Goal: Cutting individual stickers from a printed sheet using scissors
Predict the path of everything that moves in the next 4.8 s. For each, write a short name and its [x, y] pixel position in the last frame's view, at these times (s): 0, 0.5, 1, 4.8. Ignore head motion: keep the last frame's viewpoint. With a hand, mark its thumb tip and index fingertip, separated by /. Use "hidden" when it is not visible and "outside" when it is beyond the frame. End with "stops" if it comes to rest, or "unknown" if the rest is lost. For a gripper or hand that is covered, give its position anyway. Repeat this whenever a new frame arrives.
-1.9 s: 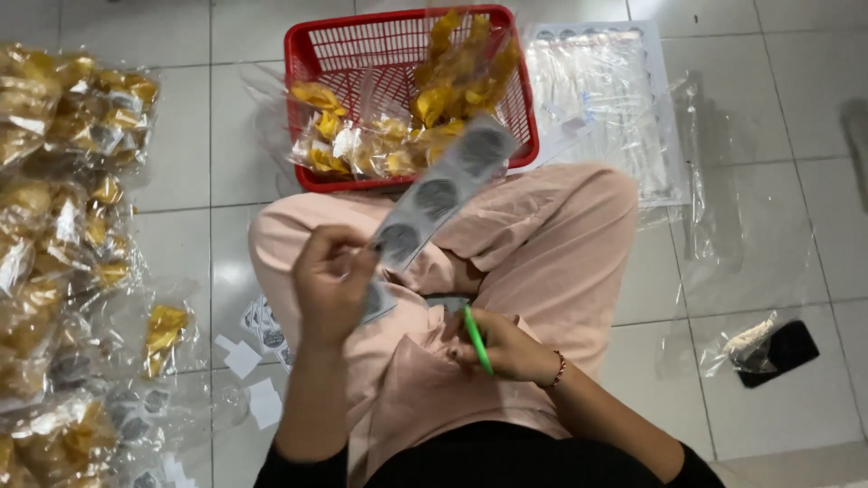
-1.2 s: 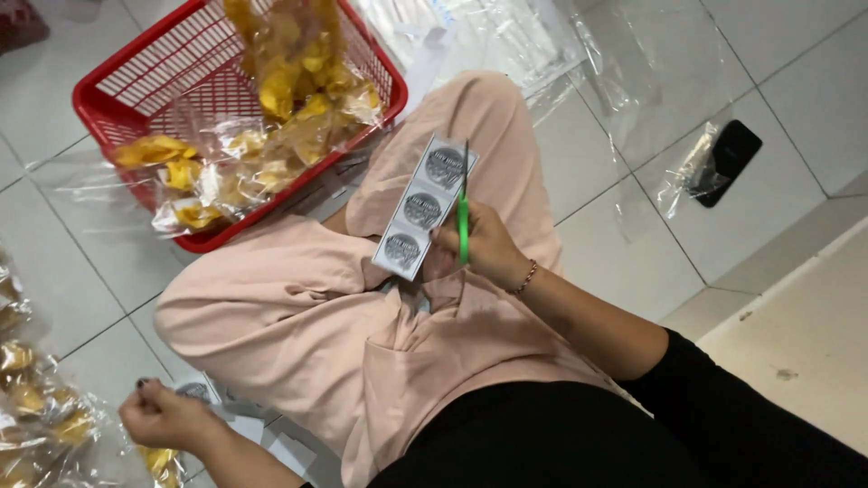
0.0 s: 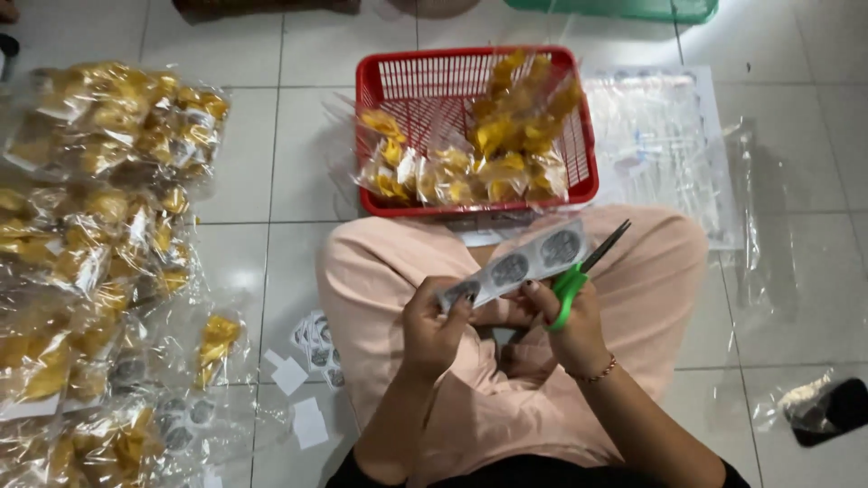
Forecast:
strip of three printed stickers: [510, 270] [366, 242] [521, 280] [423, 214]
green-handled scissors: [578, 275] [615, 234] [598, 256] [709, 407]
left hand: [471, 301]/[466, 288] [343, 292]/[330, 278] [478, 301]/[479, 288] [389, 250]/[396, 252]
right hand: [533, 283]/[538, 290] [572, 243]/[569, 239] [560, 278]/[558, 266] [685, 401]/[680, 407]

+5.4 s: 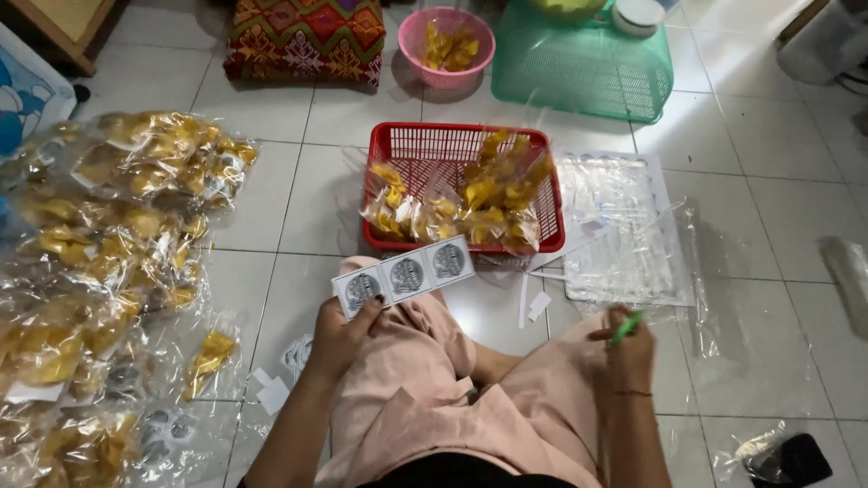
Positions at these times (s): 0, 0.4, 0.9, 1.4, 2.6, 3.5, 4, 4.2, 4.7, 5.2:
strip of three printed stickers: [406, 275] [450, 268] [509, 228] [521, 249] [517, 252] [497, 250] [497, 258] [515, 273] stops
green-handled scissors: [628, 325] [483, 357] [502, 320] [493, 333] [491, 333] [483, 326] [478, 337] [493, 338] stops
left hand: [379, 300]/[379, 323] [420, 293]/[422, 321] [455, 274]/[464, 265] [463, 292]/[472, 294] [459, 290]/[466, 290] [440, 301]/[426, 232] [447, 290]/[443, 256] [463, 307]/[464, 263] [461, 304]/[464, 269] [465, 301]/[462, 254]
right hand: [610, 310]/[613, 309] [466, 388]/[452, 343] [478, 384]/[450, 302] [466, 404]/[474, 372] [468, 401]/[472, 373] [457, 381]/[434, 347] [454, 383]/[434, 354] [478, 389]/[475, 376] [480, 388]/[479, 374] [469, 376]/[473, 373]

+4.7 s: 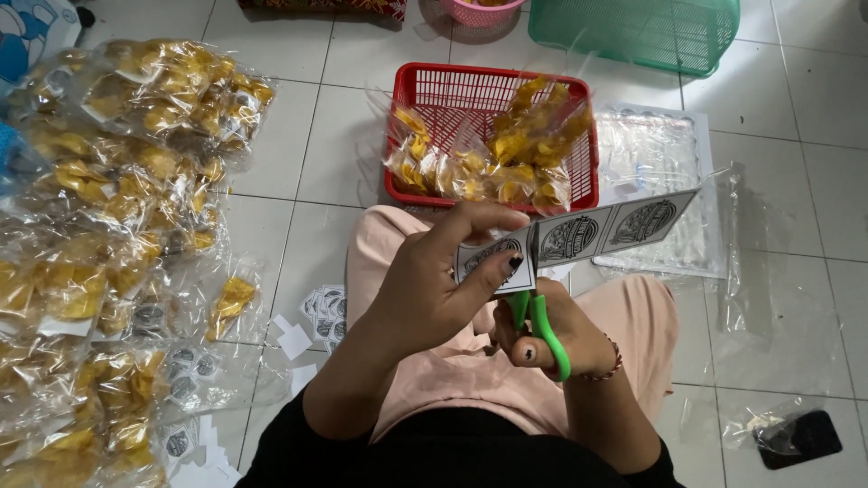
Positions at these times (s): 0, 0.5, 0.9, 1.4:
strip of three printed stickers: [570, 237] [565, 233] [569, 240] [542, 260]
green-handled scissors: [533, 301] [531, 299] [536, 298] [507, 311]
left hand: [507, 266]/[514, 228] [512, 264]/[513, 212] [512, 269]/[519, 213] [500, 288]/[502, 196]
right hand: [522, 355]/[516, 341] [507, 343]/[507, 340] [511, 340]/[508, 335] [485, 353]/[499, 346]

